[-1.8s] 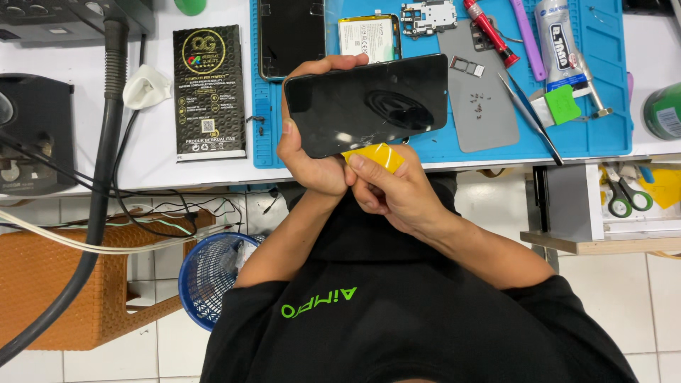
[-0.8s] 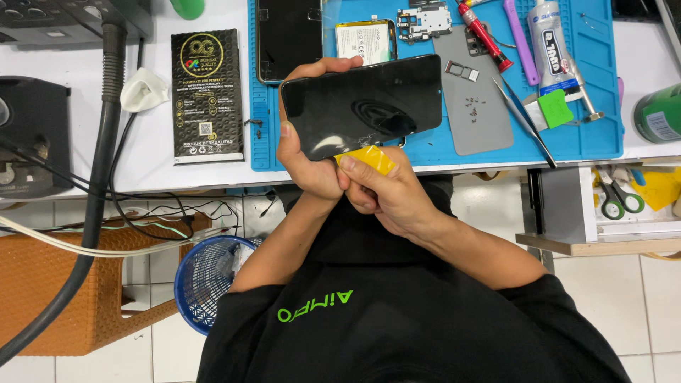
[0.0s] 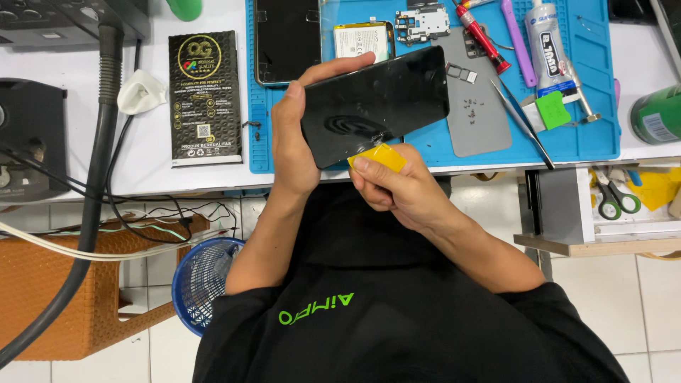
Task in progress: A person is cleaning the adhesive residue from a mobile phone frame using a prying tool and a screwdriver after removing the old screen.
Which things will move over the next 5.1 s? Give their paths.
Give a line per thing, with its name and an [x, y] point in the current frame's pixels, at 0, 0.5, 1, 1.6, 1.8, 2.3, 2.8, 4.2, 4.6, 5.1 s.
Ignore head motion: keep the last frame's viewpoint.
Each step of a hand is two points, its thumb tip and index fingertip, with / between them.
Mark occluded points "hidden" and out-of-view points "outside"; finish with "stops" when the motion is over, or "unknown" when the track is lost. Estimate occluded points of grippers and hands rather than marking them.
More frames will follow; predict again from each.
phone frame with black centre panel: hidden hidden hidden hidden [366, 85] [385, 72] [386, 66] [454, 87] [514, 98] [589, 94]
cracked phone screen with silver back: [373, 106] [360, 110] [360, 109] [371, 92] [374, 86] [386, 68] [360, 61] [361, 59] [372, 74] [319, 161]
yellow plastic prying sheet: [380, 159] [363, 164] [358, 166] [353, 167] [359, 170] [382, 158] [383, 165] [624, 53] stops
left hand: [296, 87]/[363, 70] [276, 90]/[340, 83] [276, 92]/[339, 83] [278, 93]/[337, 69] [275, 107]/[330, 78] [293, 105]/[320, 76] [382, 138]/[318, 61] [403, 141]/[376, 89] [424, 194]/[391, 84] [413, 211]/[356, 85]
right hand: [358, 166]/[362, 195] [341, 177]/[357, 204] [334, 173]/[349, 205] [325, 174]/[335, 207] [332, 175]/[334, 202] [352, 166]/[348, 133] [361, 167]/[368, 160] [642, 27]/outside [463, 185]/[467, 62] [530, 160]/[560, 35]

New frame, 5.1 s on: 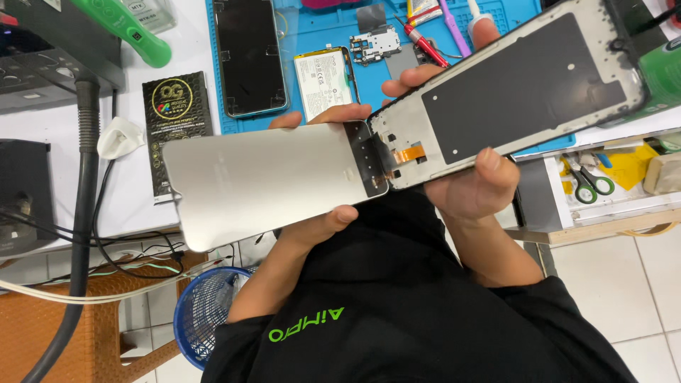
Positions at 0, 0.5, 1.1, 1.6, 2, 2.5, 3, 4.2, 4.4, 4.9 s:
phone frame with black centre panel: [509, 94] [525, 102] [534, 97] [479, 85] [450, 110] [553, 78] [560, 26] [567, 59] [551, 68] [437, 126]
cracked phone screen with silver back: [275, 183] [303, 189] [263, 158] [271, 96] [341, 107] [440, 70] [468, 9] outside stops
left hand: [367, 218]/[300, 110] [369, 221]/[331, 132] [323, 211]/[302, 120] [255, 144]/[317, 99] [282, 144]/[362, 135] [329, 142]/[323, 148] [288, 136]/[302, 163] [318, 146]/[310, 130] [326, 144]/[323, 133] [359, 131]/[379, 76]
right hand: [469, 158]/[478, 45] [558, 163]/[501, 46] [551, 175]/[496, 42] [494, 118]/[419, 53] [490, 124]/[401, 93] [631, 41]/[524, 30] outside [664, 32]/[516, 17] [658, 46]/[483, 39] [535, 86]/[389, 101]

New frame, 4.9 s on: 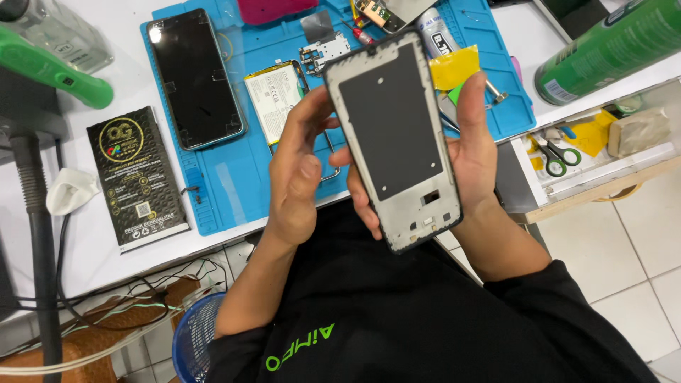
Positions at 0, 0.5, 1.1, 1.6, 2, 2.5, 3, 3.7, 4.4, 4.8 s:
phone frame with black centre panel: [394, 140] [309, 161] [286, 169] [284, 168] [283, 163] stops
red screwdriver: [364, 38] [364, 38] [364, 38] [366, 43] [397, 131] hidden hidden hidden hidden hidden
left hand: [313, 162]/[329, 96] [245, 131]/[280, 75] [230, 176]/[218, 120] [260, 166]/[224, 122] [267, 152]/[225, 117] [267, 151]/[227, 116] [267, 151]/[225, 117] [267, 145]/[228, 107] stops
right hand: [484, 88]/[341, 123] [378, 161]/[346, 180] [416, 65]/[415, 54] [383, 62]/[399, 60] [414, 165]/[394, 103] [383, 193]/[364, 163] [384, 190]/[363, 162] [378, 186]/[360, 162] [374, 184]/[365, 170] [372, 184]/[366, 171]

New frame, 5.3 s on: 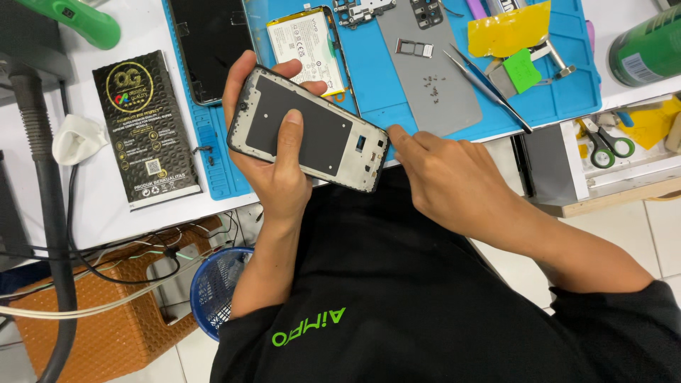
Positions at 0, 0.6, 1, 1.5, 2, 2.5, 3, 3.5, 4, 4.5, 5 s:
left hand: [293, 114]/[252, 65] [292, 116]/[251, 66] [292, 117]/[253, 67] [294, 120]/[256, 70] [294, 119]/[254, 68] [293, 120]/[252, 72] [293, 122]/[255, 71] [294, 124]/[255, 73] [297, 125]/[257, 75] [295, 126]/[253, 78] [296, 128]/[254, 80]
right hand: [406, 164]/[396, 139] [424, 168]/[396, 136] [417, 162]/[403, 147] [387, 154]/[407, 158] [389, 155]/[403, 157] [398, 155]/[403, 152] [378, 149]/[398, 151] [389, 156]/[395, 146] [368, 145]/[388, 145] [379, 152]/[390, 146] [362, 143]/[382, 143]

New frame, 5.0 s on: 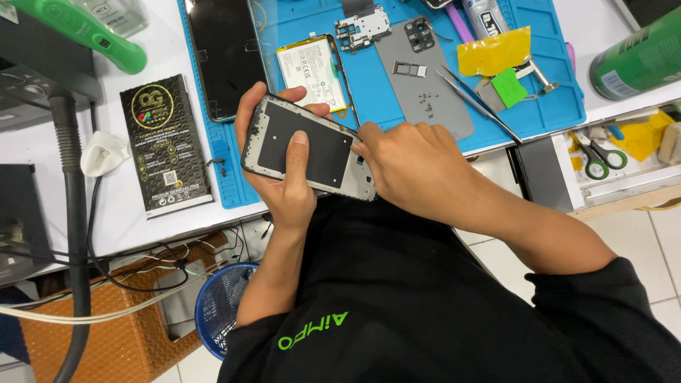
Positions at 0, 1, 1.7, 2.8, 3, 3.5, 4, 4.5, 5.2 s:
red screwdriver: hidden hidden hidden hidden hidden hidden hidden [396, 106] [404, 119]
right hand: [361, 154]/[380, 154] [368, 159]/[380, 154] [365, 158]/[376, 150] [354, 153]/[380, 154] [347, 150]/[374, 151] [344, 151]/[371, 150] [344, 149]/[373, 151] [391, 118]/[394, 125] [349, 128]/[370, 137]

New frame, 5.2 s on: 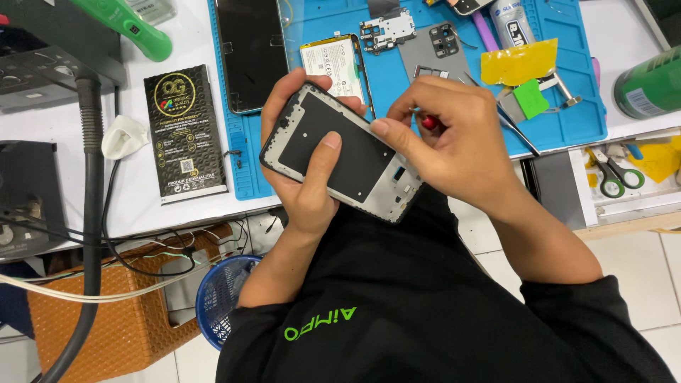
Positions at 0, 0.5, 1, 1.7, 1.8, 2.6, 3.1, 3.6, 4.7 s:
phone frame with black centre panel: [343, 152] [342, 154] [328, 149] [325, 148] [319, 141] [319, 142] [320, 144] [326, 143] [320, 142]
red screwdriver: [429, 121] [435, 124] [439, 136] [416, 108] [413, 115] hidden hidden hidden hidden
left hand: [335, 141]/[304, 85] [333, 142]/[303, 83] [311, 136]/[274, 77] [309, 137]/[278, 87] [303, 132]/[272, 86] [311, 130]/[284, 84] [311, 131]/[284, 84] [320, 132]/[294, 90] [320, 130]/[295, 83]
right hand: [372, 127]/[393, 137] [378, 130]/[383, 135] [418, 145]/[385, 130] [381, 115]/[382, 103] [413, 128]/[386, 103] [386, 161]/[366, 127] [386, 159]/[368, 128] [373, 152]/[359, 129] [364, 147]/[359, 125]

